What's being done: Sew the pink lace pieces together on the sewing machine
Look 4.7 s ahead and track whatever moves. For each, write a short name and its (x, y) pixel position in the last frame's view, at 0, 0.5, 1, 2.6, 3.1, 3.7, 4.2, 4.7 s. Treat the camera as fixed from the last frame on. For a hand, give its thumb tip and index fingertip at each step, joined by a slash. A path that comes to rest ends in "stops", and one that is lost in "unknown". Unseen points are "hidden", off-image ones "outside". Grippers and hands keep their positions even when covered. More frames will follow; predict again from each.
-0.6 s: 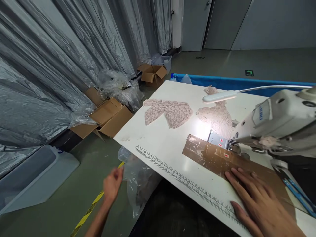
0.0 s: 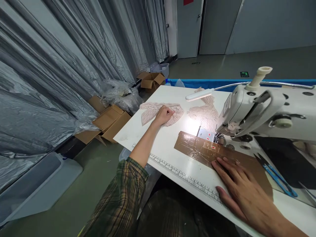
pink lace piece: (160, 112) (166, 112) (169, 113) (214, 160) (213, 158) (214, 158) (198, 155) (197, 154)
left hand: (174, 113)/(170, 116) (164, 104)/(163, 109) (162, 97)/(162, 102) (196, 158)/(205, 151) (196, 158)/(209, 152) (202, 153)/(205, 143) (199, 148)/(199, 137) (202, 150)/(201, 137)
right hand: (217, 187)/(213, 163) (219, 186)/(214, 165) (172, 124)/(173, 116) unknown

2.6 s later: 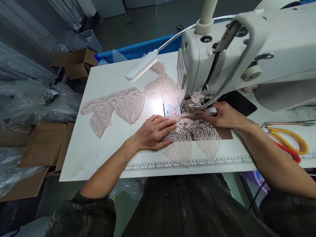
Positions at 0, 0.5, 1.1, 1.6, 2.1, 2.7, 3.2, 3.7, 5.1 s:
pink lace piece: (188, 134) (187, 133) (187, 133) (174, 137) (173, 138) (170, 135) (173, 138) (170, 133) (171, 133)
left hand: (173, 142)/(178, 130) (173, 142)/(181, 130) (177, 136)/(175, 123) (172, 131)/(168, 119) (175, 132)/(169, 117) (171, 131)/(158, 111) (179, 152)/(171, 127) (174, 156)/(175, 156) (177, 161)/(182, 151)

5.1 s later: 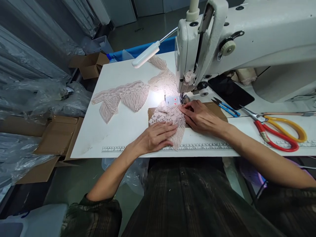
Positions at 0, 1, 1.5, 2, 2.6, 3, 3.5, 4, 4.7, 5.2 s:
pink lace piece: (170, 120) (170, 129) stops
left hand: (174, 144)/(178, 134) (175, 113)/(173, 112) (179, 112)/(174, 97) (179, 114)/(175, 98) (181, 112)/(176, 98) (176, 108)/(175, 98) (174, 110)/(176, 112) (177, 120)/(179, 110) stops
right hand: (186, 118)/(178, 110) (176, 115)/(174, 108) (177, 111)/(178, 107) (177, 111)/(179, 105) (177, 108)/(178, 103) (190, 115)/(181, 114) (188, 124)/(179, 122) (193, 109)/(186, 112) (191, 118)/(182, 119) (189, 118)/(180, 119)

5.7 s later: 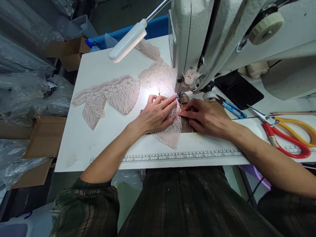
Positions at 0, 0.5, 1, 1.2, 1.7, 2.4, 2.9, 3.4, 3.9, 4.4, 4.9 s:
pink lace piece: (169, 131) (170, 130) (171, 130) (171, 130) (173, 125) (166, 112) (168, 110) (166, 110) (166, 107) stops
left hand: (174, 117)/(178, 105) (173, 117)/(179, 105) (175, 116)/(178, 106) (177, 117)/(179, 113) (177, 116)/(179, 109) (164, 97)/(165, 93) (171, 132)/(168, 131) (173, 128)/(171, 127) (174, 125)/(176, 125) (174, 127)/(178, 127) (175, 131)/(177, 130)
right hand: (188, 119)/(177, 118) (188, 120)/(178, 117) (189, 121)/(178, 117) (189, 121)/(179, 116) (187, 117)/(180, 109) (189, 116)/(179, 110) (195, 109)/(186, 107) (178, 131)/(174, 128) (187, 128)/(175, 127) (191, 112)/(180, 110) (190, 115)/(178, 112)

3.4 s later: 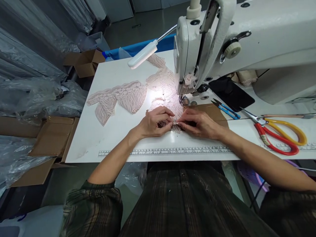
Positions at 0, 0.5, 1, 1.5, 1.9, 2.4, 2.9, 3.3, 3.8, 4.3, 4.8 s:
pink lace piece: (169, 109) (169, 106) (169, 108) (171, 108) (170, 103) (168, 105) (168, 102) (167, 101) (168, 99) (168, 101) (167, 96)
left hand: (175, 125)/(173, 124) (176, 122)/(177, 122) (175, 125)/(179, 125) (177, 128)/(178, 128) (177, 126)/(177, 128) (177, 123)/(177, 124) (179, 117)/(179, 116) (178, 116)/(179, 115) (179, 116)/(178, 118) (179, 121)/(179, 120) (177, 118)/(179, 117)
right hand: (180, 127)/(176, 125) (187, 125)/(176, 125) (191, 112)/(182, 111) (190, 115)/(180, 113) (190, 118)/(180, 118) (190, 115)/(180, 113) (189, 116)/(179, 109) (191, 114)/(181, 110) (191, 116)/(179, 113) (190, 117)/(180, 113) (189, 116)/(180, 110)

